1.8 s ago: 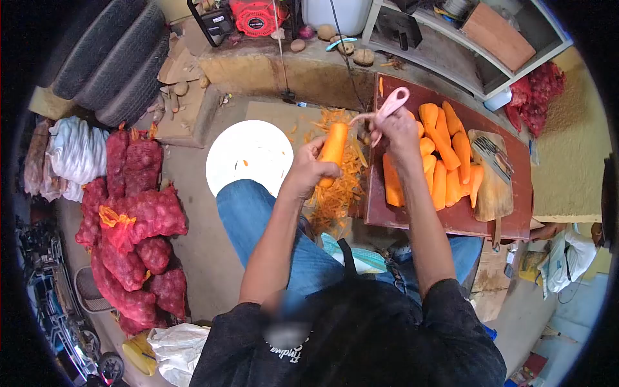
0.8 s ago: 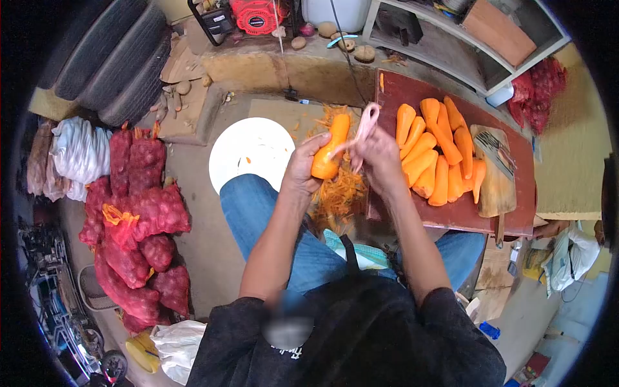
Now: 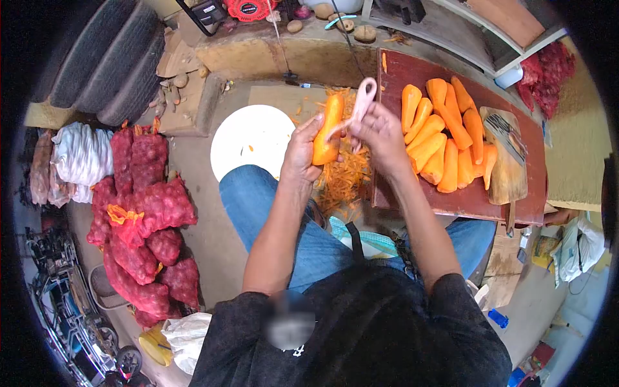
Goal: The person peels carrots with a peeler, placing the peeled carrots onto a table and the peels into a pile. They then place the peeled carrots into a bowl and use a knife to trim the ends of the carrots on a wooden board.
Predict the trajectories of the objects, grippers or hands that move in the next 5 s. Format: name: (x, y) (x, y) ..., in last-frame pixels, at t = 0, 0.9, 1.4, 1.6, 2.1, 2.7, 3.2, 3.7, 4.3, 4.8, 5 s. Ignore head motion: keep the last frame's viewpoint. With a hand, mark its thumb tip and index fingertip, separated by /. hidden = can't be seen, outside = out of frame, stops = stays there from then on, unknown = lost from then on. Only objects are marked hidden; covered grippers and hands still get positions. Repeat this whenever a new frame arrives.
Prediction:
large orange carrot: (329, 131) (321, 124) (324, 128) (318, 126) (325, 128) (324, 128) (321, 130) (328, 130) (318, 124) stops
pink vegetable peeler: (356, 116) (339, 130) (367, 101) (350, 122) (373, 86) (371, 74) (355, 82) (368, 79) (372, 83) (359, 74) (344, 116)
left hand: (316, 115)/(334, 118) (311, 109)/(324, 111) (313, 112)/(324, 113) (308, 109)/(323, 111) (314, 111)/(331, 115) (310, 116)/(329, 116) (309, 115)/(325, 114) (315, 117)/(329, 115) (305, 113)/(321, 114) (305, 111)/(319, 116) (304, 107)/(318, 109)
right hand: (353, 124)/(353, 115) (334, 135)/(337, 126) (364, 104)/(365, 99) (349, 128)/(348, 119) (370, 86)/(371, 86) (367, 75)/(369, 76) (350, 85)/(352, 82) (363, 81)/(363, 81) (369, 85)/(371, 82) (354, 76)/(354, 75) (341, 122)/(340, 115)

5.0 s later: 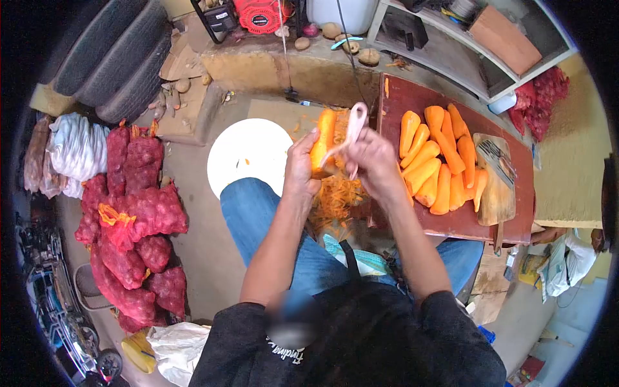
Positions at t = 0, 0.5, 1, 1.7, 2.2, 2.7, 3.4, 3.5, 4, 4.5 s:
large orange carrot: (323, 142) (325, 142) (330, 150) (329, 146) (336, 152) stops
pink vegetable peeler: (351, 139) (356, 139) (370, 99) (373, 114) (375, 104) (363, 119) (378, 102) (377, 116) (370, 99) (381, 102)
left hand: (311, 127)/(324, 130) (312, 129)/(326, 130) (320, 135)/(332, 137) (319, 132)/(332, 135) (328, 135)/(341, 139) (325, 135)/(337, 138) stops
right hand: (348, 145)/(347, 138) (354, 145)/(351, 138) (364, 100)/(365, 98) (371, 117)/(373, 114) (374, 105)/(372, 106) (360, 119)/(360, 118) (375, 103)/(375, 103) (377, 116)/(374, 115) (369, 98)/(367, 98) (379, 101)/(377, 102)

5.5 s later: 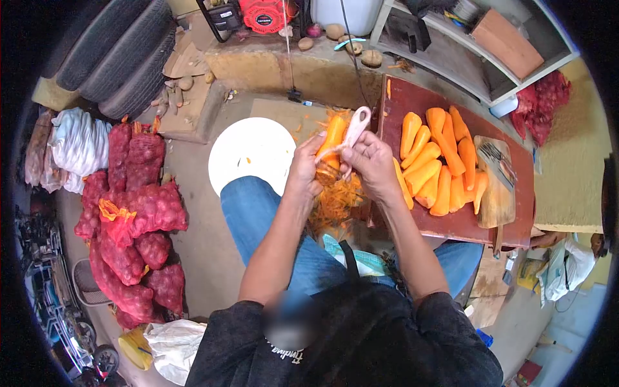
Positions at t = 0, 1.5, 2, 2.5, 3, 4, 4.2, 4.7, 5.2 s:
pink vegetable peeler: (347, 143) (380, 106) (369, 124) (384, 98) (366, 135) (358, 153) (383, 108) (361, 144) (377, 136)
right hand: (346, 143)/(350, 139) (377, 107)/(378, 107) (365, 130)/(367, 124) (383, 98)/(383, 99) (360, 142)/(362, 137) (360, 151)/(360, 150) (377, 112)/(377, 111) (358, 147)/(359, 142) (375, 140)/(377, 135)

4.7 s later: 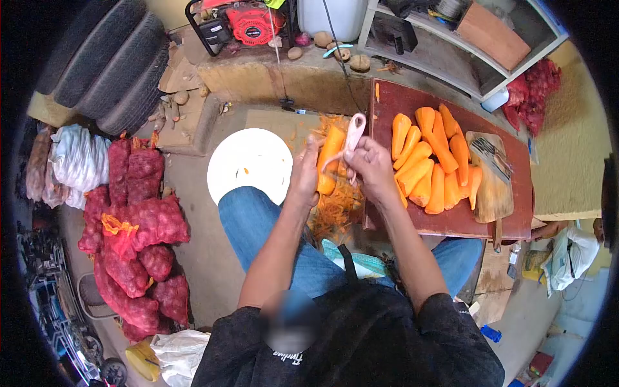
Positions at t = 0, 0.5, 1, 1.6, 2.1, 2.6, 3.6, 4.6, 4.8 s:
large orange carrot: (330, 161) (318, 154) (325, 159) (323, 159) (330, 162) (329, 161) (315, 155) (297, 150) (298, 152)
pink vegetable peeler: (349, 148) (365, 139) (367, 109) (358, 115) (366, 111) (356, 100) (349, 148) (346, 153) (344, 151)
left hand: (310, 135)/(337, 141) (304, 132)/(324, 142) (310, 133)/(332, 144) (299, 135)/(332, 144) (304, 136)/(341, 148) (304, 134)/(338, 146) (305, 132)/(322, 135) (279, 132)/(291, 133) (278, 134)/(292, 135)
right hand: (347, 151)/(347, 146) (363, 143)/(365, 138) (365, 108)/(366, 109) (359, 118)/(358, 120) (366, 111)/(364, 112) (354, 99)/(355, 101) (350, 151)/(350, 150) (349, 154)/(346, 151) (348, 153)/(341, 154)

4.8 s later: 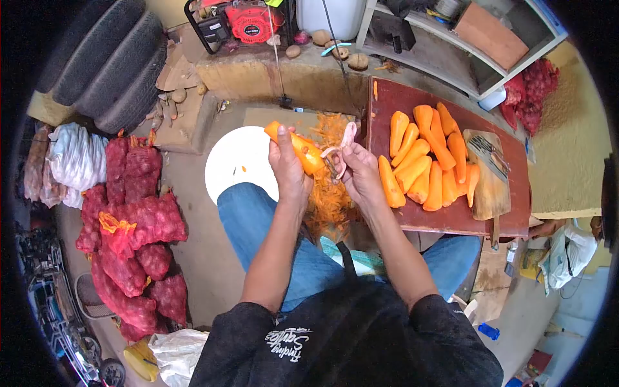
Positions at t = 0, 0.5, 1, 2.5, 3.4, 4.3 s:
large orange carrot: (297, 148) (315, 153) (330, 162) (328, 157) (317, 152) (319, 151)
pink vegetable peeler: (342, 148) (363, 141) (357, 109) (359, 121) (360, 123) (342, 155)
left hand: (277, 131)/(291, 131) (288, 128)/(315, 127) (305, 133)/(337, 148) (331, 168)/(340, 142) (313, 138)/(318, 135) (316, 136)/(320, 129)
right hand: (346, 149)/(340, 150) (368, 139)/(364, 135) (356, 106)/(355, 109) (359, 119)/(358, 120) (357, 126)/(355, 125) (342, 158)/(341, 157)

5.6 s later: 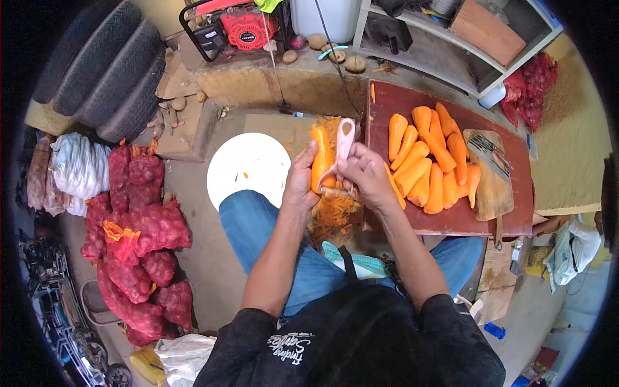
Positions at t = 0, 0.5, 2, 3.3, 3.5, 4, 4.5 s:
pink vegetable peeler: (340, 161) (357, 137) (354, 151) (351, 127) (366, 108) (360, 109) (353, 112)
left hand: (313, 140)/(327, 142) (314, 144)/(323, 144) (312, 142)/(330, 143) (341, 165)/(325, 137) (341, 170)/(325, 139) (330, 173)/(319, 137) (325, 173)/(317, 134)
right hand: (341, 161)/(340, 160) (356, 139)/(356, 138) (358, 149)/(355, 151) (352, 120)/(352, 124) (364, 104)/(363, 110) (357, 108)/(361, 112) (349, 113)/(354, 114)

